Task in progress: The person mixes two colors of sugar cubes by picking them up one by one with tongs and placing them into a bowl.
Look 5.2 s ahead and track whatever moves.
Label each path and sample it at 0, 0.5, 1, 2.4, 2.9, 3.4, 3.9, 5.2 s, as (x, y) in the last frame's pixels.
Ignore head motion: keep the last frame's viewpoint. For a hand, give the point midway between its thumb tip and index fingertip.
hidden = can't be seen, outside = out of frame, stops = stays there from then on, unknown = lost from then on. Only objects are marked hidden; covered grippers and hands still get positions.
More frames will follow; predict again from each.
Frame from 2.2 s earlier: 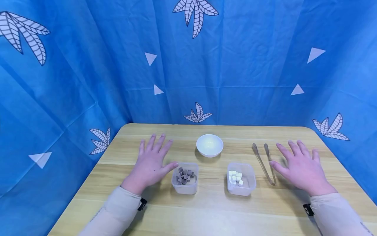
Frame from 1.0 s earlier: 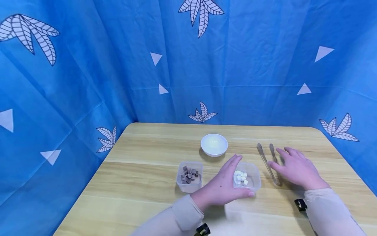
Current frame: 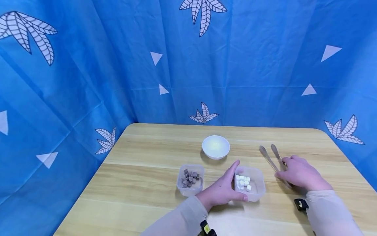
metal tongs: (276, 164) (276, 161) (276, 156) (265, 178) (262, 180) (265, 175) (259, 157) (242, 151)
right hand: (277, 168) (282, 167) (280, 159) (268, 180) (264, 183) (270, 177) (267, 160) (244, 155)

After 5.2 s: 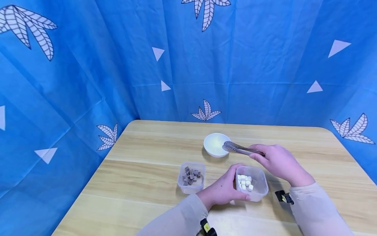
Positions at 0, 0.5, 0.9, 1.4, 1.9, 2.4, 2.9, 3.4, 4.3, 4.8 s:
metal tongs: (245, 150) (254, 150) (266, 157) (269, 169) (263, 173) (267, 169) (265, 160) (251, 149) (248, 152) (262, 154)
right hand: (247, 154) (258, 152) (273, 159) (273, 170) (266, 174) (272, 170) (271, 161) (256, 151) (250, 155) (264, 155)

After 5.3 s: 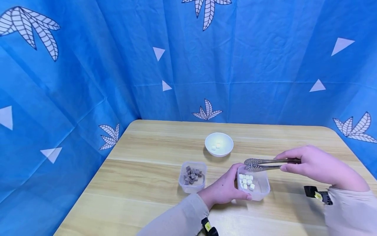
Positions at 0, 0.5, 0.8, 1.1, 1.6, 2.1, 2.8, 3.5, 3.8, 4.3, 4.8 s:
metal tongs: (271, 164) (267, 168) (262, 171) (261, 171) (265, 170) (260, 158) (250, 148) (250, 148) (263, 154) (274, 170) (267, 178)
white sugar cube: hidden hidden hidden hidden (243, 174) (235, 158) (229, 144) (219, 145) stops
right hand: (276, 164) (274, 169) (268, 171) (265, 172) (271, 170) (265, 159) (254, 151) (253, 151) (268, 156) (279, 171) (272, 180)

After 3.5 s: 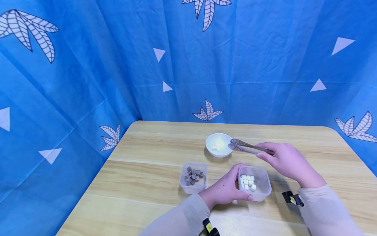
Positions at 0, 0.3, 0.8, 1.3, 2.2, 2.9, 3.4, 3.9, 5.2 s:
metal tongs: (251, 148) (264, 154) (275, 170) (268, 177) (268, 176) (263, 151) (253, 145) (253, 147) (271, 170)
right hand: (254, 151) (269, 155) (280, 171) (273, 180) (274, 179) (270, 154) (256, 149) (258, 150) (276, 170)

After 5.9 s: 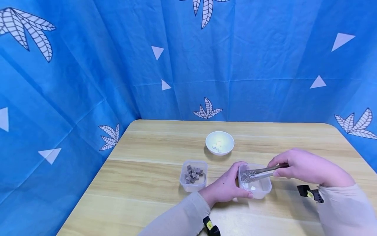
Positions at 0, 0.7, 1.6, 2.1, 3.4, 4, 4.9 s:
metal tongs: (263, 172) (260, 148) (258, 152) (269, 171) (265, 175) (266, 168) (251, 147)
right hand: (268, 173) (267, 150) (261, 154) (277, 172) (268, 177) (272, 169) (255, 149)

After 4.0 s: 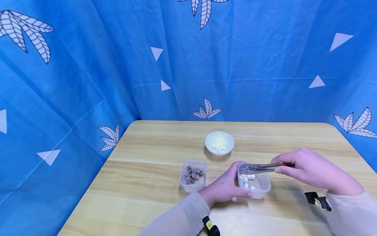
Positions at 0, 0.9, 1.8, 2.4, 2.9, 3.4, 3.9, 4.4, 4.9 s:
metal tongs: (266, 168) (251, 147) (257, 148) (266, 175) (262, 176) (267, 173) (266, 163) (252, 147) (245, 150)
right hand: (272, 169) (255, 148) (263, 150) (271, 175) (266, 177) (272, 173) (274, 164) (258, 151) (250, 153)

